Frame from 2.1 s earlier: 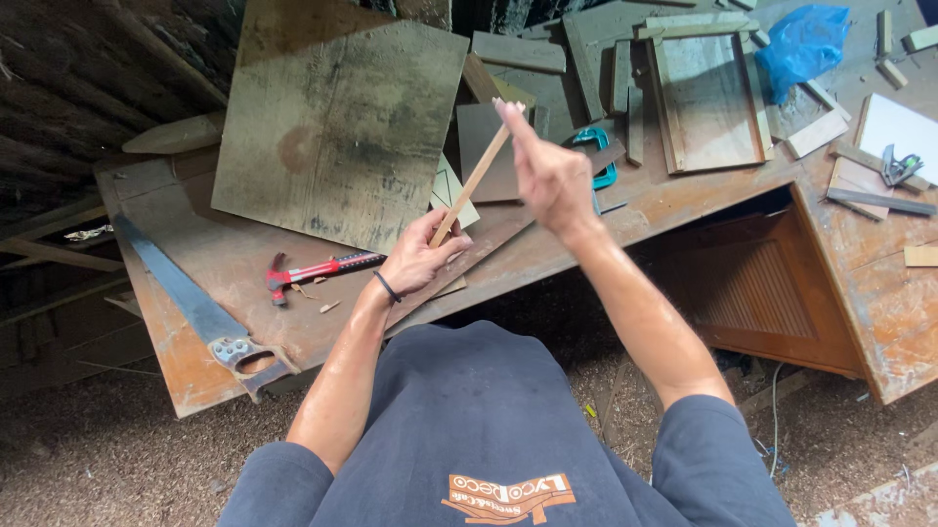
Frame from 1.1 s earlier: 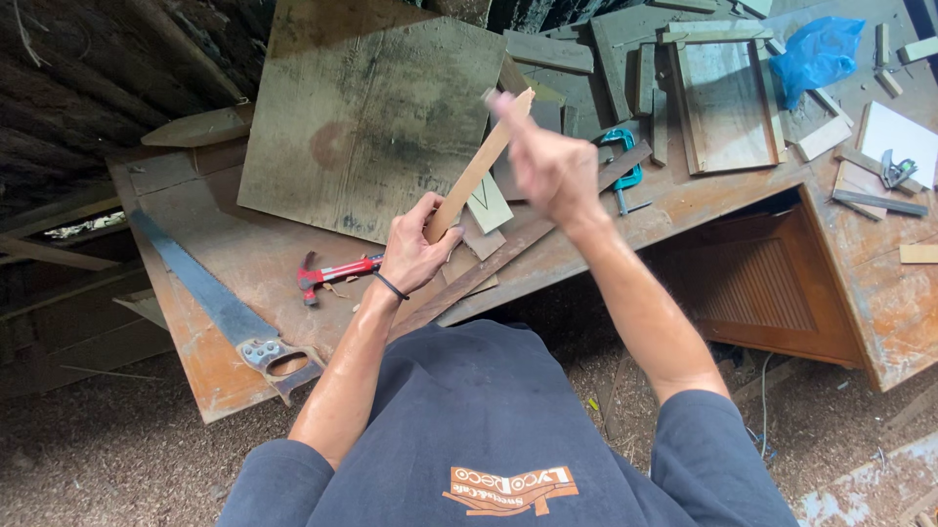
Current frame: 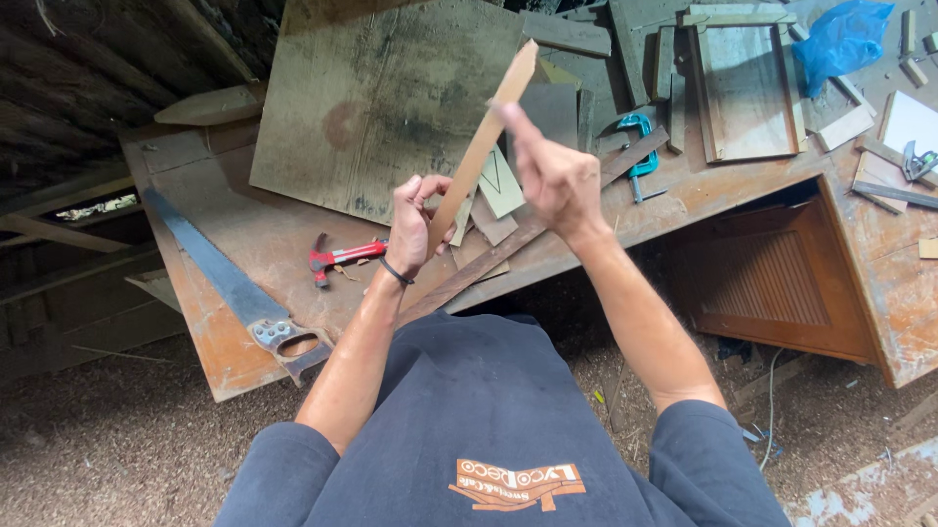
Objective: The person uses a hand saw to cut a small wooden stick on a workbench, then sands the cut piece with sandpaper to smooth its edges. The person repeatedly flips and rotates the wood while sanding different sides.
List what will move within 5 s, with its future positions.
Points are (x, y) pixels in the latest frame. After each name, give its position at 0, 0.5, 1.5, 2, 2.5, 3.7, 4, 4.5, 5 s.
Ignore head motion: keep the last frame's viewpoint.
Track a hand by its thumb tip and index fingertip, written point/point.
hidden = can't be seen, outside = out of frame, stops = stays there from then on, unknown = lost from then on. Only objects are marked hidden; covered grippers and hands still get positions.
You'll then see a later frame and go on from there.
folded piece of sandpaper: (500, 111) (482, 128) (487, 130) (495, 108) (452, 175) (519, 77) (463, 157) (521, 81) (454, 186)
left hand: (411, 175)/(461, 192) (448, 178)/(478, 202) (450, 202)/(482, 223) (442, 196)/(462, 226) (442, 194)/(465, 223) (469, 228)/(478, 216) (458, 226)/(475, 215) (460, 232)/(476, 220) (459, 223)/(468, 222)
right hand: (510, 170)/(492, 130) (511, 172)/(485, 135) (511, 167)/(483, 131) (511, 150)/(499, 111) (490, 180)/(466, 145) (518, 146)/(504, 102) (493, 175)/(466, 148) (521, 145)/(508, 101) (484, 197)/(457, 167)

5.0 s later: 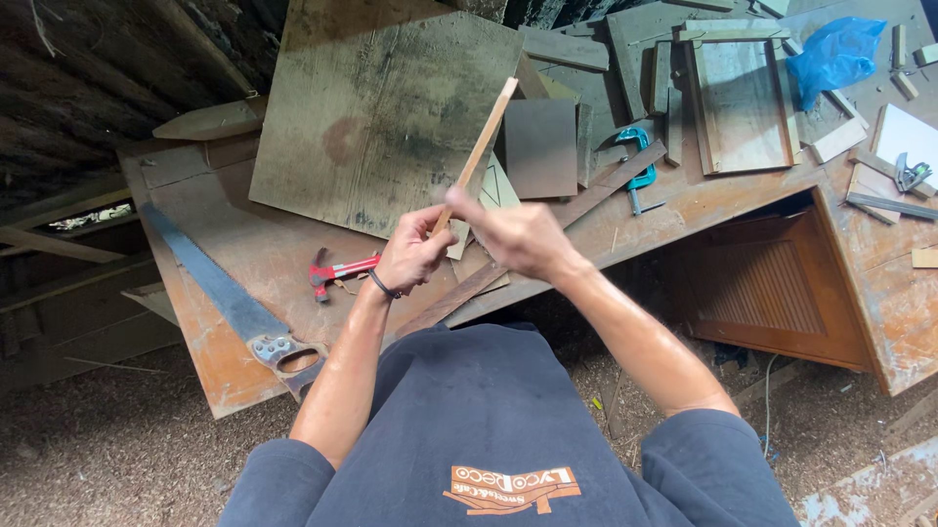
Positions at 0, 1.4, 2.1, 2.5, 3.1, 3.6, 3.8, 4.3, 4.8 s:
pointed wooden stick: (472, 162) (423, 182) (439, 206) (432, 170) (454, 137) (466, 137) (478, 142) (478, 146) (493, 167)
folded piece of sandpaper: (453, 196) (488, 175) (517, 158) (489, 177) (485, 183) (443, 195) (515, 101) (437, 196) (515, 90)
left hand: (458, 233)/(466, 231) (425, 180)/(430, 163) (444, 295)/(455, 181) (478, 233)/(423, 146) (438, 181)/(453, 164) (438, 184)/(467, 179) (441, 195)/(472, 190) (442, 195)/(472, 189) (447, 214)/(473, 216)
right hand: (483, 207)/(456, 177) (481, 182)/(486, 167) (516, 165)/(511, 153) (464, 202)/(476, 201) (460, 204)/(475, 164) (463, 215)/(448, 188) (511, 133)/(503, 108) (472, 190)/(452, 170) (519, 133)/(507, 105)

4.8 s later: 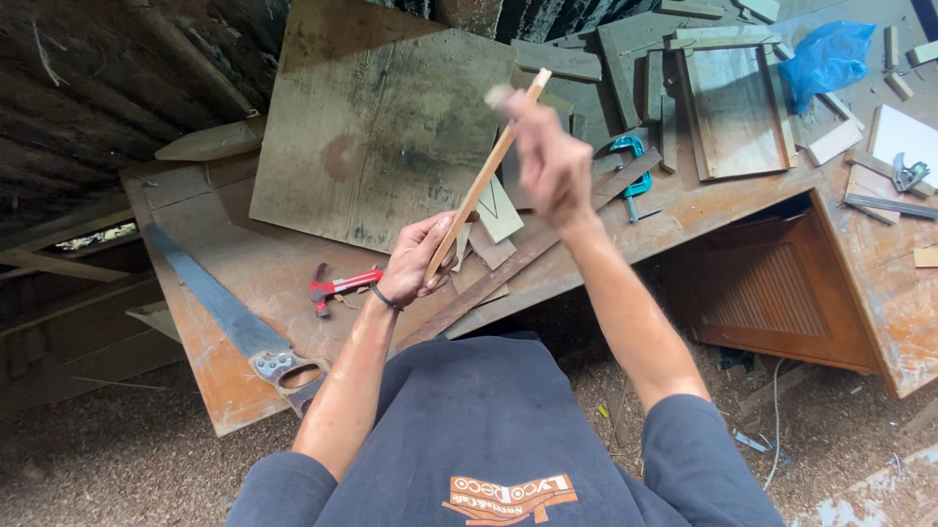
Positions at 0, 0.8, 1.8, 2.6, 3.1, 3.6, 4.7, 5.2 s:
pointed wooden stick: (487, 176) (484, 179) (486, 184) (486, 187) (490, 187) (488, 184) (495, 197) (496, 196)
folded piece of sandpaper: (503, 100) (497, 129) (498, 139) (507, 145) (509, 163) (513, 157) (510, 153) (501, 149)
left hand: (443, 224)/(469, 225) (447, 222)/(476, 220) (450, 225)/(478, 224) (450, 224)/(477, 223) (453, 226)/(479, 223) (454, 223)/(483, 222) (457, 234)/(487, 234) (458, 234)/(485, 233)
right hand: (509, 142)/(496, 115) (514, 145)/(514, 132) (529, 155)/(513, 135) (535, 170)/(525, 155) (528, 176)/(519, 169) (532, 167)/(522, 158) (520, 167)/(509, 159) (527, 188)/(510, 165)

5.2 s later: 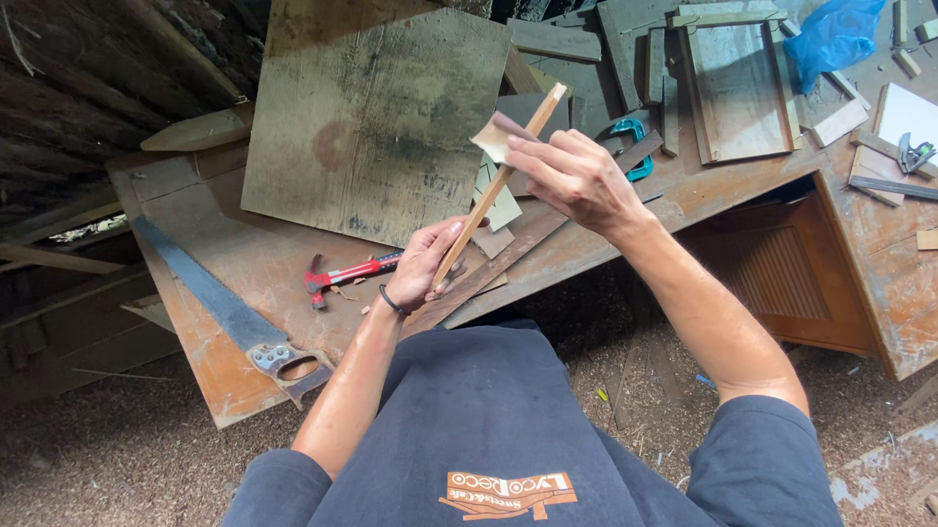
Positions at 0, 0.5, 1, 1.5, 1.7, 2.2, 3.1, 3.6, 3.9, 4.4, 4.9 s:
pointed wooden stick: (495, 186) (489, 175) (489, 175) (483, 174) (477, 168) (472, 167) (425, 111) (431, 110) (417, 114) (434, 109) (438, 105)
folded piece of sandpaper: (501, 138) (495, 127) (459, 189) (478, 152) (485, 140) (443, 207) (433, 190) (475, 147) (460, 183) (472, 165) (471, 159)
left hand: (457, 226)/(484, 224) (453, 219)/(484, 217) (448, 224)/(473, 227) (448, 216)/(483, 215) (442, 215)/(476, 213) (442, 210)/(458, 225) (423, 189)/(438, 167) (430, 188)/(432, 162) (429, 184)/(426, 158) (439, 187)/(431, 161) (443, 183)/(432, 156)
right hand: (527, 178)/(511, 155) (525, 150)/(502, 128) (492, 200)/(456, 190) (500, 187)/(484, 157) (501, 189)/(478, 162) (483, 209)/(462, 194) (439, 236)/(429, 197) (461, 194)/(482, 150) (462, 200)/(472, 179) (470, 193)/(487, 190) (461, 191)/(480, 193)

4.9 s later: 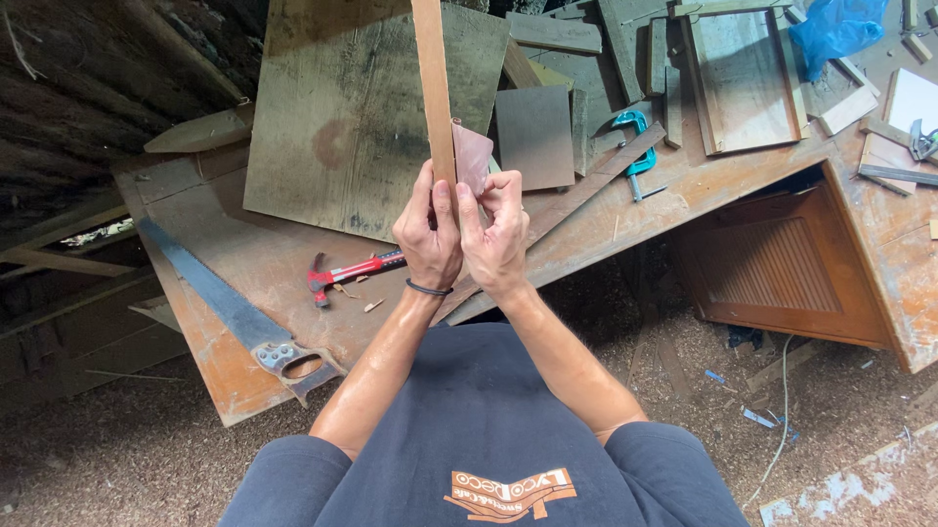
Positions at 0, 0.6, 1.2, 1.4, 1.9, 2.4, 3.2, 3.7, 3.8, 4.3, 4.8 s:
pointed wooden stick: (437, 105) (426, 101) (395, 113) (415, 101) (402, 107) (406, 108) (441, 125) (458, 147) (463, 150) (449, 165) (459, 177)
folded piece of sandpaper: (471, 158) (451, 163) (402, 211) (407, 151) (416, 159) (444, 202) (455, 200) (475, 172) (493, 128) (471, 176) (486, 165)
left hand: (443, 183)/(432, 156) (432, 185)/(424, 155) (401, 184)/(413, 159) (415, 195)/(428, 173) (411, 173)/(410, 147) (409, 172)/(398, 143) (430, 201)/(424, 174) (440, 216)/(435, 188) (442, 221)/(438, 191) (431, 233)/(428, 206) (437, 239)/(436, 214)
right hand: (462, 191)/(480, 193) (448, 195)/(450, 158) (419, 231)/(408, 185) (430, 210)/(427, 161) (433, 214)/(437, 162) (451, 211)/(431, 201) (472, 194)/(448, 186) (486, 169)/(467, 161) (500, 153)/(477, 142) (492, 168)/(471, 161) (493, 177)/(472, 172)

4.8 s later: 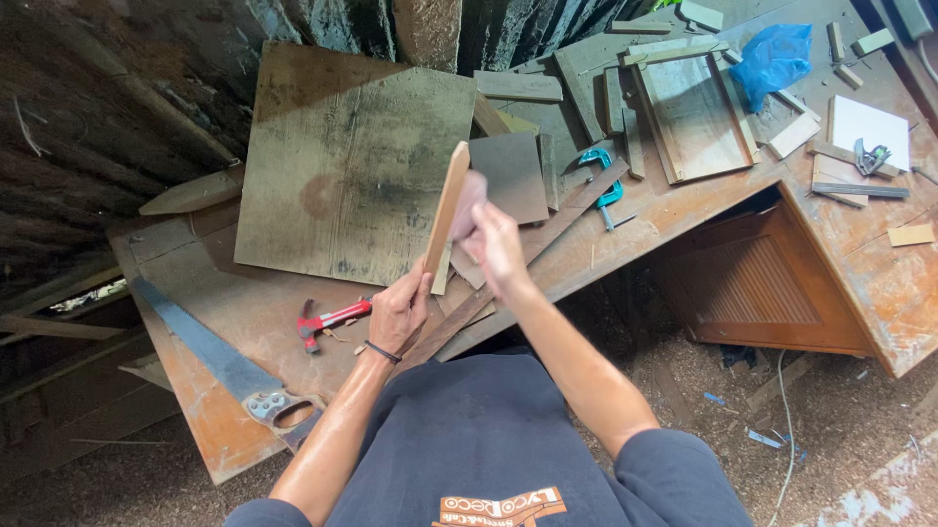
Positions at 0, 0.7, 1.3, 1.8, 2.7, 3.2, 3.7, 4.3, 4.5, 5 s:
pointed wooden stick: (444, 217) (437, 196) (408, 169) (408, 151) (432, 198) (448, 215) (447, 194) (449, 198) (443, 184) (440, 182)
folded piece of sandpaper: (469, 203) (454, 215) (431, 241) (433, 214) (468, 143) (522, 111) (432, 171) (454, 122) (458, 214) (424, 156)
left hand: (428, 276)/(425, 253) (426, 260)/(422, 236) (405, 240)/(398, 216) (407, 229)/(398, 205) (421, 262)/(416, 239) (436, 263)/(458, 247) (427, 240)/(453, 241) (433, 253)/(457, 245) (422, 240)/(448, 252) (427, 229)/(449, 251)
right hand: (476, 214)/(456, 211) (459, 220)/(442, 220) (443, 240)/(423, 239) (441, 231)/(421, 218) (486, 157)/(462, 148) (519, 144)/(509, 134) (448, 211)/(449, 167) (457, 178)/(466, 137) (448, 230)/(444, 192) (448, 199)/(440, 159)

